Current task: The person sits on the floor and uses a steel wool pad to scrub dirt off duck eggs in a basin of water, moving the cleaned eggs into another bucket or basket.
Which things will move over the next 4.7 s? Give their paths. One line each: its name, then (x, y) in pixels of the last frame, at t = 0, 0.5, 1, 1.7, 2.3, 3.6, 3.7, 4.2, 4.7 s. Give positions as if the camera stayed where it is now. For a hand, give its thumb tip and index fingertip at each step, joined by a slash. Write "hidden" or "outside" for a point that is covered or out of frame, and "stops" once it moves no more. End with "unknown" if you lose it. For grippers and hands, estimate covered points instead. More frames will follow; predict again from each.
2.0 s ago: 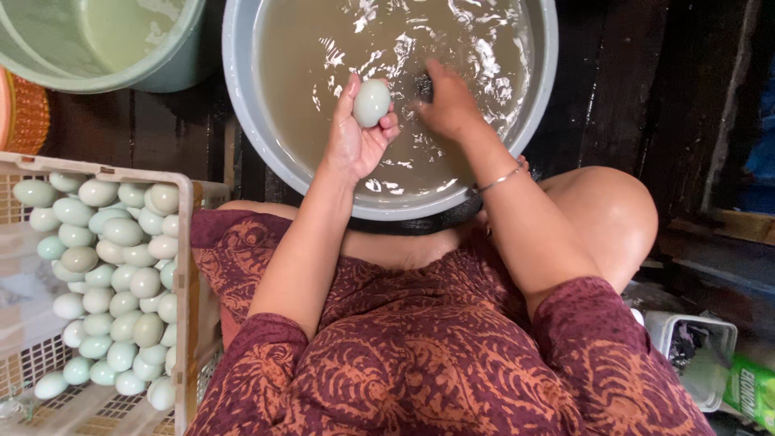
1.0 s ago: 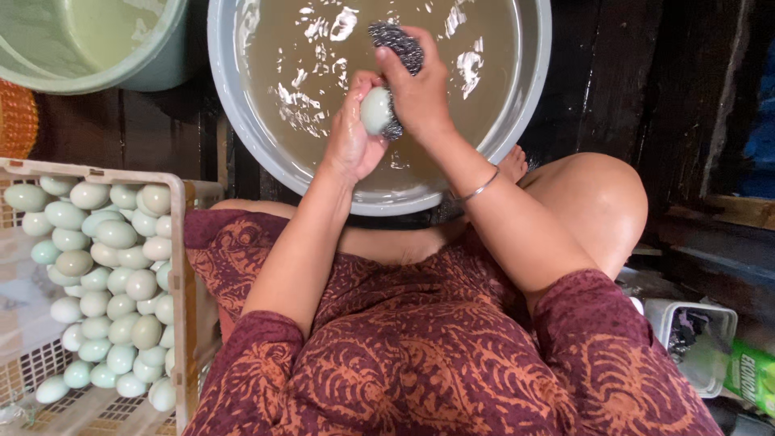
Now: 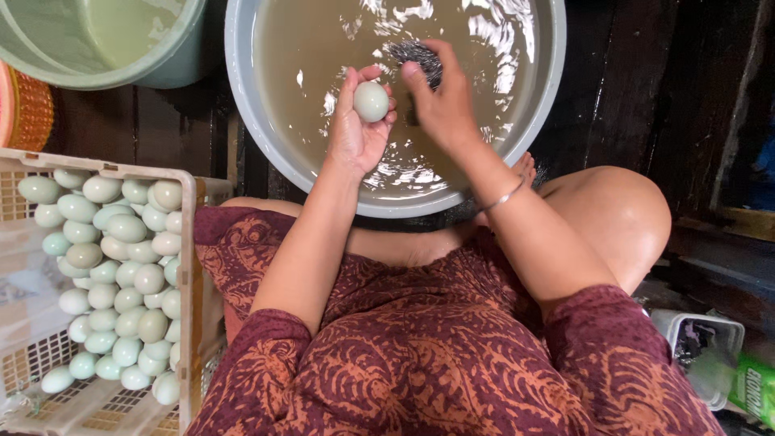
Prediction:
steel wool pad: (419, 65) (386, 76) (392, 69) (406, 68) (391, 66) hidden hidden hidden hidden
pale green duck egg: (371, 102) (381, 109) (386, 110) (374, 107) (390, 108) (9, 214) outside (57, 294) (15, 322)
left hand: (352, 66)/(375, 75) (375, 83)/(382, 95) (375, 83)/(381, 92) (356, 69)/(355, 84) (344, 71)/(388, 73) (105, 159)/(62, 155) (58, 200)/outside (87, 275)/(59, 290) (320, 138)/(325, 126)
right hand: (406, 70)/(416, 51) (379, 75)/(385, 59) (381, 73)/(386, 56) (401, 80)/(417, 44) (384, 75)/(396, 59) (437, 117)/(450, 77) (436, 110)/(450, 81) (427, 102)/(433, 76) (413, 127)/(404, 84)

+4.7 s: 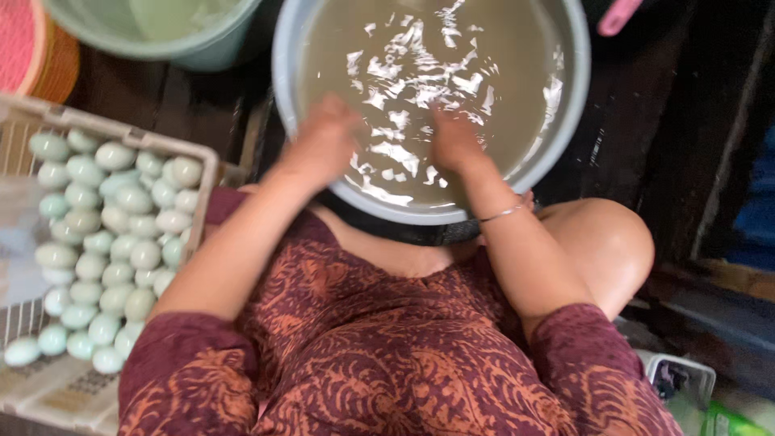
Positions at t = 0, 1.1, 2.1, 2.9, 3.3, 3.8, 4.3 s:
steel wool pad: hidden (416, 93) (457, 129) (422, 99) (406, 126) (452, 117) (406, 112)
pale green duck egg: hidden (398, 126) (395, 116) (412, 140) stops
left hand: (348, 143)/(356, 133) (395, 100)/(404, 96) (377, 91)/(404, 96) (396, 120)/(409, 115) (404, 126)/(422, 122) (392, 106)/(417, 119) (399, 130)/(399, 138)
right hand: (435, 146)/(432, 105) (412, 97)/(416, 82) (446, 137)/(449, 102) (419, 119)/(426, 97) (427, 125)/(429, 101) (445, 122)/(450, 87) (407, 126)/(408, 102)

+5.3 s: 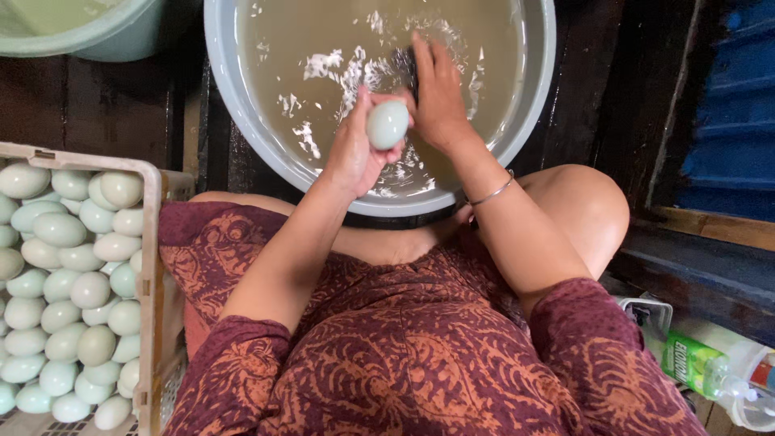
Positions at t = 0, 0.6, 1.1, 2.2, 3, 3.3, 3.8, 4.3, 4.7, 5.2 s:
steel wool pad: (407, 69) (390, 76) (400, 67) (369, 108) (411, 62) (417, 78) (381, 82) (376, 92) (403, 65) (367, 121)
pale green duck egg: (387, 124) (374, 120) (383, 127) hidden (382, 124) (363, 108) (373, 126) (370, 133) (386, 133) (380, 130)
left hand: (363, 87)/(402, 104) (362, 98)/(382, 99) (374, 98)/(386, 103) (359, 101)/(377, 99) (375, 105)/(370, 101) (344, 86)/(371, 85) (360, 104)/(369, 108) (363, 99)/(369, 83) (373, 100)/(383, 110) (363, 107)/(371, 99)
right hand: (404, 89)/(416, 42) (373, 94)/(381, 69) (387, 78)/(393, 57) (369, 101)/(373, 80) (397, 71)/(411, 41) (398, 86)/(407, 70) (373, 86)/(380, 64) (371, 91)/(381, 65) (389, 73)/(399, 49) (369, 116)/(377, 86)

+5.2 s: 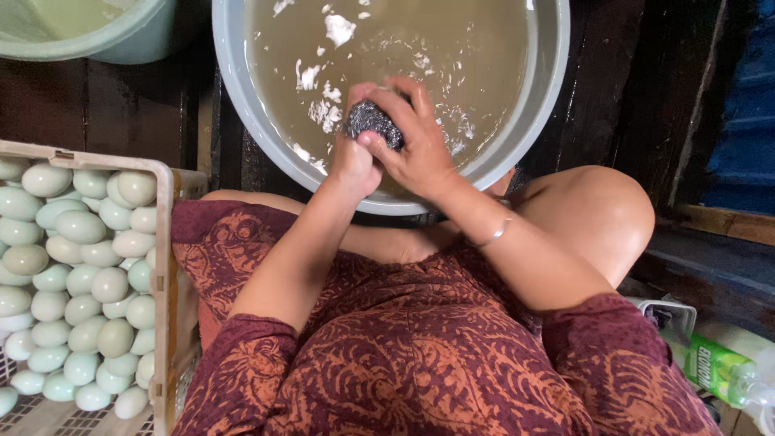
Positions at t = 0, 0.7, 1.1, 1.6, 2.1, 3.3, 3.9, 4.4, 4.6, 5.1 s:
steel wool pad: (372, 124) (380, 85) (416, 88) (366, 114) (380, 97) (385, 83) hidden hidden hidden hidden
pale green duck egg: (386, 132) (378, 127) (379, 110) (380, 123) (380, 135) (377, 123) (231, 150) (134, 168) (99, 174) (56, 201)
left hand: (369, 108)/(377, 100) (372, 98)/(382, 105) (366, 89)/(382, 89) (357, 101)/(367, 83) (370, 111)/(367, 106) (370, 100)/(377, 94) (363, 108)/(367, 102) (145, 133)/(102, 149) (115, 163)/(71, 170) (126, 146)/(98, 123)
right hand: (374, 120)/(383, 87) (377, 91)/(378, 77) (407, 92)/(410, 68) (373, 106)/(374, 82) (378, 110)/(382, 88) (386, 86)/(386, 66) (417, 123)/(403, 74) (427, 121)/(424, 80) (415, 121)/(413, 82) (397, 126)/(389, 84)

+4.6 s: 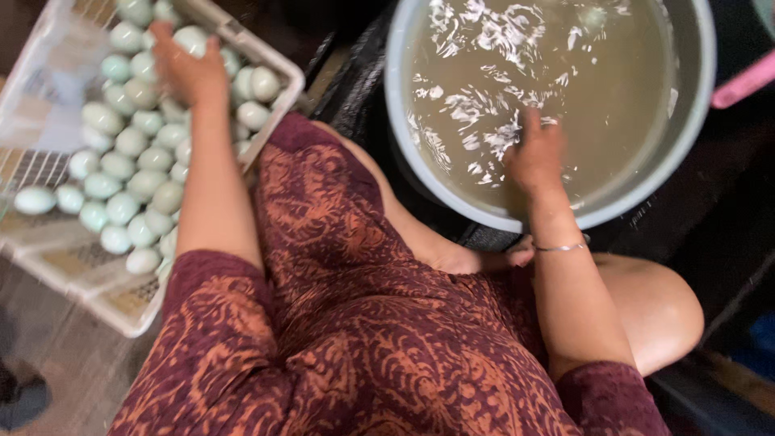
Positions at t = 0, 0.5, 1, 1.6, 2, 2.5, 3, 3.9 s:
pale green duck egg: (190, 42) (159, 46) stops
pale green duck egg: hidden hidden hidden (497, 127) (504, 131) (505, 132) (498, 113) (510, 137)
left hand: (208, 40)/(166, 25) (269, 32)/outside (426, 148)/(428, 138) (503, 110)/(506, 114) (506, 105)/(506, 114) (514, 113)/(518, 119) (500, 80)/(503, 96) (516, 109)/(519, 115)
right hand: (508, 142)/(525, 106) (495, 138)/(508, 98) (495, 144)/(509, 121) (540, 100)/(534, 85) (543, 92)/(537, 80) (543, 107)/(546, 88) (538, 113)/(549, 90) (542, 101)/(537, 85)

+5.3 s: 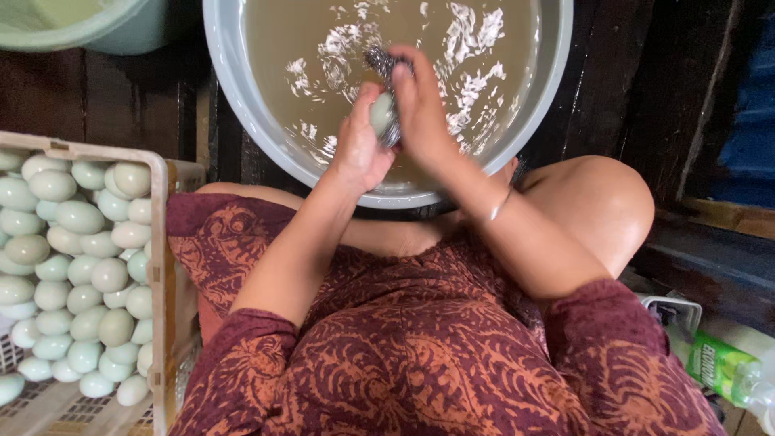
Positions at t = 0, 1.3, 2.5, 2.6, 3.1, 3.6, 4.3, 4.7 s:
steel wool pad: (386, 65) (385, 61) (417, 77) (412, 63) (363, 93) (377, 69) (412, 64) (368, 91)
pale green duck egg: (383, 115) (380, 105) (381, 99) (379, 98) (381, 107) (382, 116) (364, 105) hidden
left hand: (372, 83)/(386, 88) (369, 82)/(376, 79) (362, 80)/(379, 72) (360, 75)/(367, 85) (353, 88)/(370, 90) (373, 86)/(376, 88) (347, 75)/(374, 69) (362, 75)/(373, 71)
right hand: (396, 75)/(392, 53) (396, 69)/(388, 54) (410, 76)/(410, 57) (415, 70)/(413, 48) (378, 88)/(374, 74) (392, 70)/(382, 64) (398, 76)/(409, 50) (359, 92)/(362, 67)

